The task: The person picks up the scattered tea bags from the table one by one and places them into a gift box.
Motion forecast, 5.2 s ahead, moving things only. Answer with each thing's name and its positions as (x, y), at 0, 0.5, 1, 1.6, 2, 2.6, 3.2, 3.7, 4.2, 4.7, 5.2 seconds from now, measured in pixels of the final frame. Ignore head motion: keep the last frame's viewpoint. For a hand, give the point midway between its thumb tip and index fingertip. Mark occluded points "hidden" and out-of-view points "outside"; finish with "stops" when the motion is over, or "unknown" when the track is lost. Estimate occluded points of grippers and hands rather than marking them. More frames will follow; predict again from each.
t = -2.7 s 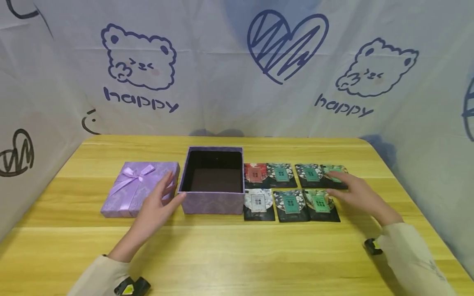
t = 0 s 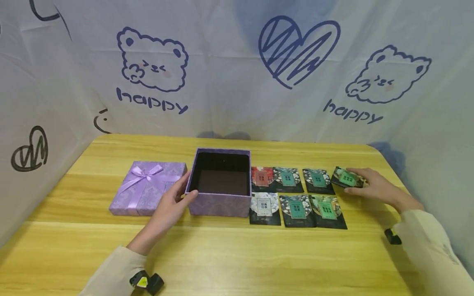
light green tea bag: (347, 178) (336, 177) (324, 179) (302, 177) (288, 176) (268, 171) (251, 164) (233, 161) (218, 159) (213, 163) (212, 169)
right hand: (337, 177) (328, 177) (317, 179) (297, 179) (282, 178) (264, 173) (248, 166) (232, 163) (218, 161) (213, 164) (211, 169)

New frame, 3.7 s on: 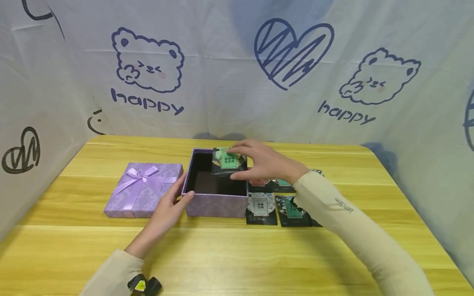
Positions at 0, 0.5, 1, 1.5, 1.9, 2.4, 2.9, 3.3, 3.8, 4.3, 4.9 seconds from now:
light green tea bag: (230, 161) (214, 159) (210, 164) (208, 169) (209, 172) (212, 185) stops
right hand: (228, 163) (214, 161) (209, 165) (208, 170) (207, 172) (209, 168) (215, 161) (233, 165) (254, 173) (271, 184) (295, 193)

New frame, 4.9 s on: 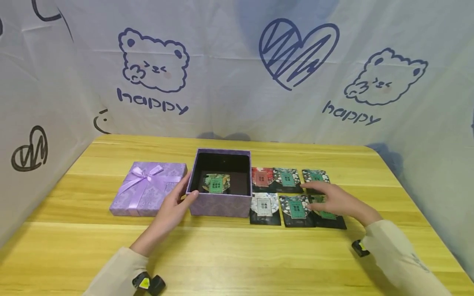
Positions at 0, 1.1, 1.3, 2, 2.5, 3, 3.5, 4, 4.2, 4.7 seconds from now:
light green tea bag: (327, 214) (327, 214) (329, 210) (329, 211) (328, 209) (322, 201) (311, 199) (301, 190) (298, 185) (283, 172)
right hand: (298, 193) (318, 203) (319, 206) (319, 209) (318, 208) (314, 201) (305, 196) (296, 189) (292, 185) (279, 173)

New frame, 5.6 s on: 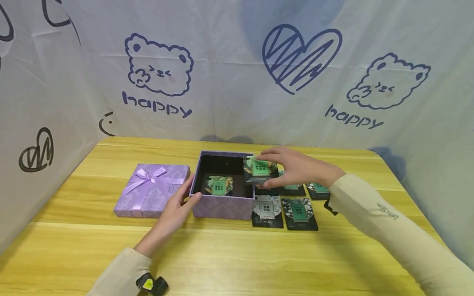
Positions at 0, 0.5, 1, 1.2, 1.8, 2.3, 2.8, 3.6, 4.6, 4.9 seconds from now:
light green tea bag: (261, 169) (237, 172) (224, 175) (222, 176) (223, 189) stops
right hand: (257, 170) (235, 172) (222, 175) (220, 176) (219, 175) (236, 160) (266, 162) (304, 183) (312, 185) (311, 185)

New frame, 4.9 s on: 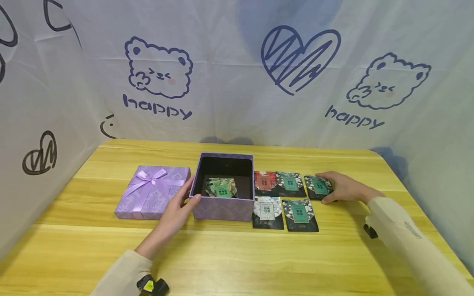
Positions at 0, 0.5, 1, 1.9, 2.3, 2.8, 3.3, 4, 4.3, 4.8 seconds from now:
teal and black tea bag: (319, 187) (322, 184) (324, 185) (309, 178) (300, 177) (289, 175) (280, 172) (257, 168) (244, 168) (231, 175)
right hand: (312, 186) (313, 183) (315, 182) (301, 177) (292, 175) (281, 174) (272, 172) (249, 168) (238, 169) (226, 175)

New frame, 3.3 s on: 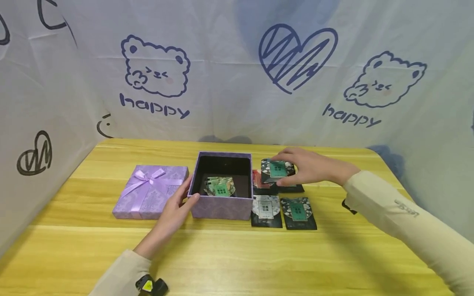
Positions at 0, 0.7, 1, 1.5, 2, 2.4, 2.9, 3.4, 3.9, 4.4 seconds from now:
teal and black tea bag: (278, 170) (255, 167) (242, 167) (229, 174) (226, 178) (224, 181) (224, 187) stops
right hand: (270, 170) (247, 166) (236, 168) (224, 174) unknown

